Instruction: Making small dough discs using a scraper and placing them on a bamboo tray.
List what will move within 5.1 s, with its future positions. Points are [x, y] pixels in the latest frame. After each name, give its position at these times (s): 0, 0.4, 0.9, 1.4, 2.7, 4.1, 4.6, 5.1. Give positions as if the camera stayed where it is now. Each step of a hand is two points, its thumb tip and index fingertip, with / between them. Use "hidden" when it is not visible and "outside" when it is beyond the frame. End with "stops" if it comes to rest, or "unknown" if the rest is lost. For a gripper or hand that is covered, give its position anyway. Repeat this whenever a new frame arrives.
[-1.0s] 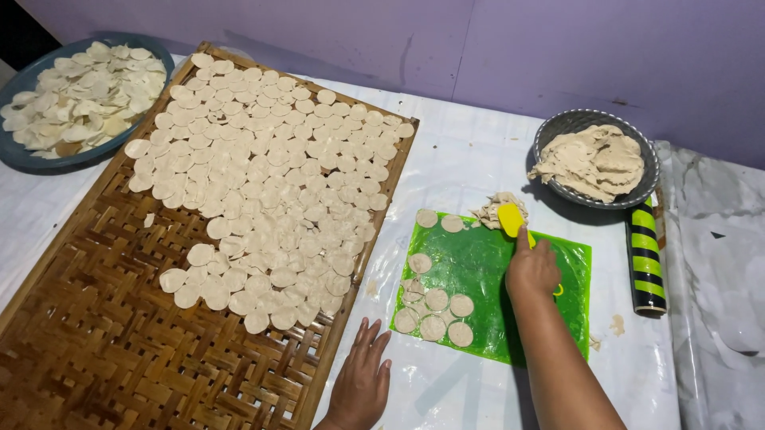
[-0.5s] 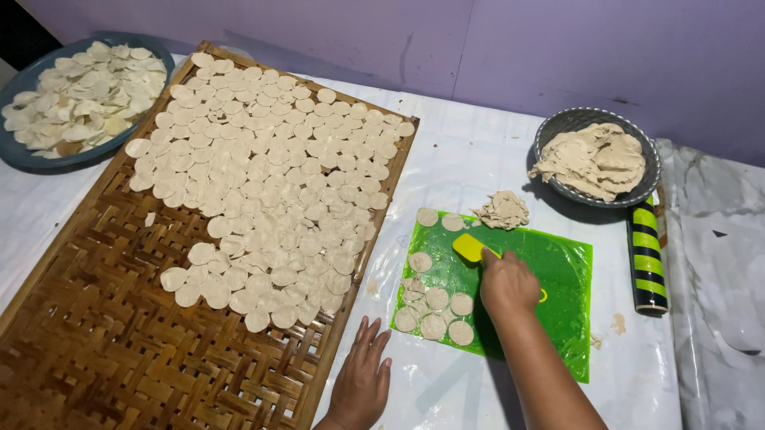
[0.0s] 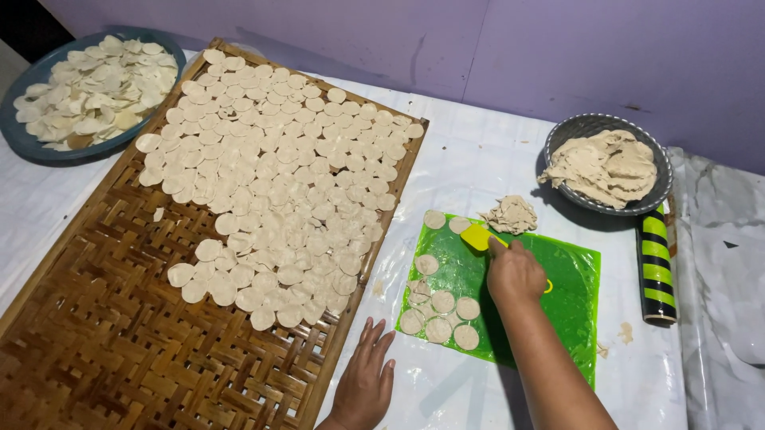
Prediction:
yellow plastic scraper: [478, 238] [459, 225] [401, 303] [414, 316] [451, 324] [446, 260] [411, 284] [419, 292]
small dough disc: [459, 225] [446, 220] [370, 297] [265, 286] [190, 247] [176, 250] stops
small dough disc: [426, 264] [426, 264] [426, 264] [426, 264] [426, 264] [424, 257] [379, 288] [296, 285]
left hand: [390, 363]/[390, 335] [370, 331]/[372, 310] [338, 279]/[368, 283] [249, 287]/[264, 276] [182, 276]/[175, 224] [350, 330]/[350, 293] [363, 281]/[382, 277] [304, 292]/[306, 285]
right hand: [496, 253]/[491, 241] [480, 247]/[475, 231] [443, 324]/[415, 297] [443, 336]/[429, 311] [480, 341]/[471, 324] [463, 279]/[463, 267] [437, 304]/[430, 285] [445, 314]/[438, 294]

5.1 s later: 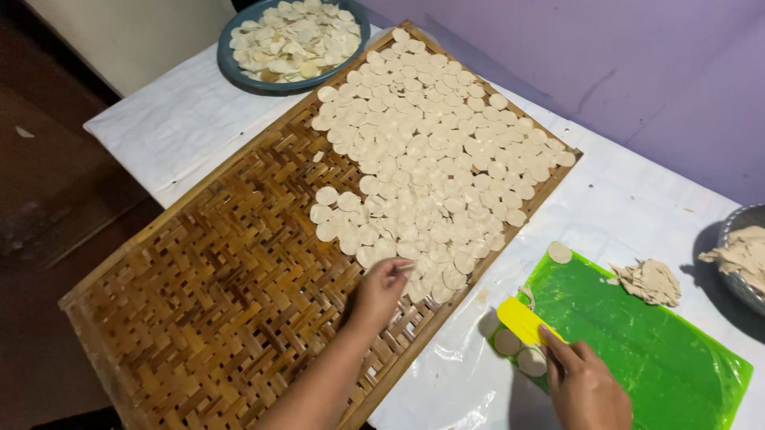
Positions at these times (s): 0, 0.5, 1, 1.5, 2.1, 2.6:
yellow plastic scraper: [521, 320] [553, 349] [554, 356] [571, 301] [568, 271] [525, 277]
small dough disc: [406, 265] [311, 207] [306, 203] stops
small dough disc: [559, 252] [559, 252] [559, 252] [559, 252] [559, 252] [503, 266]
left hand: [408, 275]/[410, 268] [309, 206]/[309, 203] [301, 202]/[300, 193] [363, 233]/[344, 206] [432, 293]/[429, 263] [438, 268]/[459, 274]
right hand: [542, 354]/[542, 330] [578, 379]/[578, 359] [580, 388]/[581, 368] [586, 324]/[587, 314] [589, 293]/[583, 284] [555, 305]/[550, 284]

